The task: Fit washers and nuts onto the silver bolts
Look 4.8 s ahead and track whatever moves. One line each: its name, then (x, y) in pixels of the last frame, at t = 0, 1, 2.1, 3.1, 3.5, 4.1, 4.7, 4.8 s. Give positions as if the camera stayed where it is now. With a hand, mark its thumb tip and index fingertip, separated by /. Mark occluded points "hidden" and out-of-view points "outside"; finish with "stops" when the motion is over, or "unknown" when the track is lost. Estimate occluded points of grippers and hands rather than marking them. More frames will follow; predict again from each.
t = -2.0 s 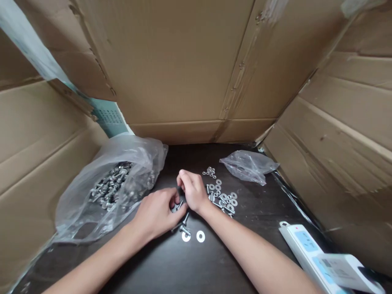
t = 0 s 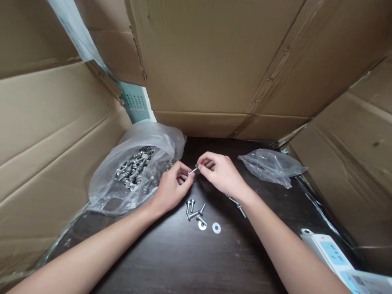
silver bolt: (192, 171) (197, 178) (188, 172) (194, 175) (191, 173) stops
small silver washer: (198, 167) (195, 179) hidden hidden hidden hidden hidden hidden
small silver nut: hidden (223, 165) (191, 169) (198, 175) (194, 172) stops
right hand: (199, 166)/(197, 168) (226, 164)/(220, 163) (195, 170)/(190, 168) (198, 162)/(201, 184) (195, 168)/(197, 179) (195, 169)/(200, 185) (196, 176)/(201, 183) (196, 177)/(202, 183)

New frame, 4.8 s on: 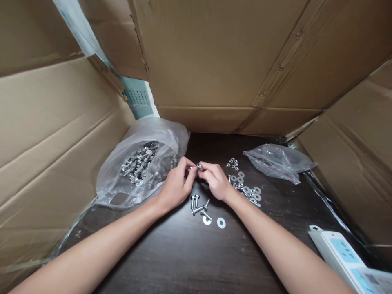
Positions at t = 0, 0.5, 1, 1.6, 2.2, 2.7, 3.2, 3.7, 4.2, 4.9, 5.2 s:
right hand: (201, 172)/(206, 178) (204, 174)/(205, 185) (202, 172)/(207, 179) (199, 162)/(207, 181) (204, 170)/(208, 183) (201, 164)/(205, 175) (204, 159)/(203, 172) (198, 161)/(204, 178) (203, 160)/(204, 177) (200, 166)/(203, 177) (200, 167)/(202, 175)

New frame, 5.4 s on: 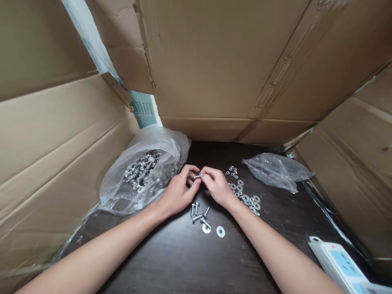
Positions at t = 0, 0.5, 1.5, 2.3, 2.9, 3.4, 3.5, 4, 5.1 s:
left hand: (200, 180)/(199, 173) (201, 181)/(199, 175) (198, 181)/(198, 179) (197, 184)/(195, 183) (198, 182)/(196, 182) (198, 181)/(195, 182) (198, 180)/(195, 181) stops
right hand: (201, 176)/(203, 183) (202, 176)/(203, 183) (202, 176)/(203, 182) (202, 177)/(203, 182) (200, 173)/(207, 185) (199, 169)/(207, 187) (201, 166)/(206, 187) (200, 174)/(202, 182) (203, 178)/(198, 174)

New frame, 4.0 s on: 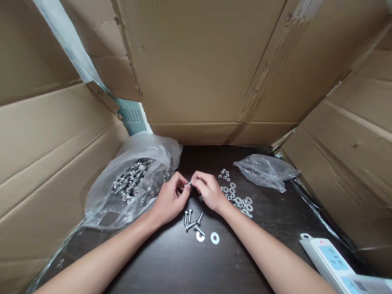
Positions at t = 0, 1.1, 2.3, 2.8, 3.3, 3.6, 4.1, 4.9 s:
right hand: (192, 180)/(194, 189) (195, 185)/(190, 180) (195, 182)/(190, 181) (201, 180)/(195, 182) (197, 181)/(192, 182) (194, 181)/(192, 183) (192, 173)/(197, 192) (191, 180)/(191, 183)

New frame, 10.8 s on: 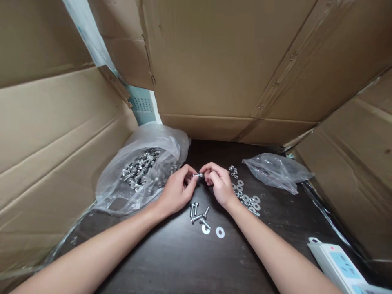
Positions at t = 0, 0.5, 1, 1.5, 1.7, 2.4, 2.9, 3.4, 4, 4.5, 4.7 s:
right hand: (207, 175)/(201, 175) (204, 176)/(202, 180) (205, 178)/(202, 181) (203, 177)/(199, 175) (201, 177)/(200, 180) (204, 176)/(198, 175) (203, 176)/(200, 179) (204, 177)/(198, 175) (203, 176)/(199, 176) (199, 170)/(205, 182) (201, 169)/(204, 182)

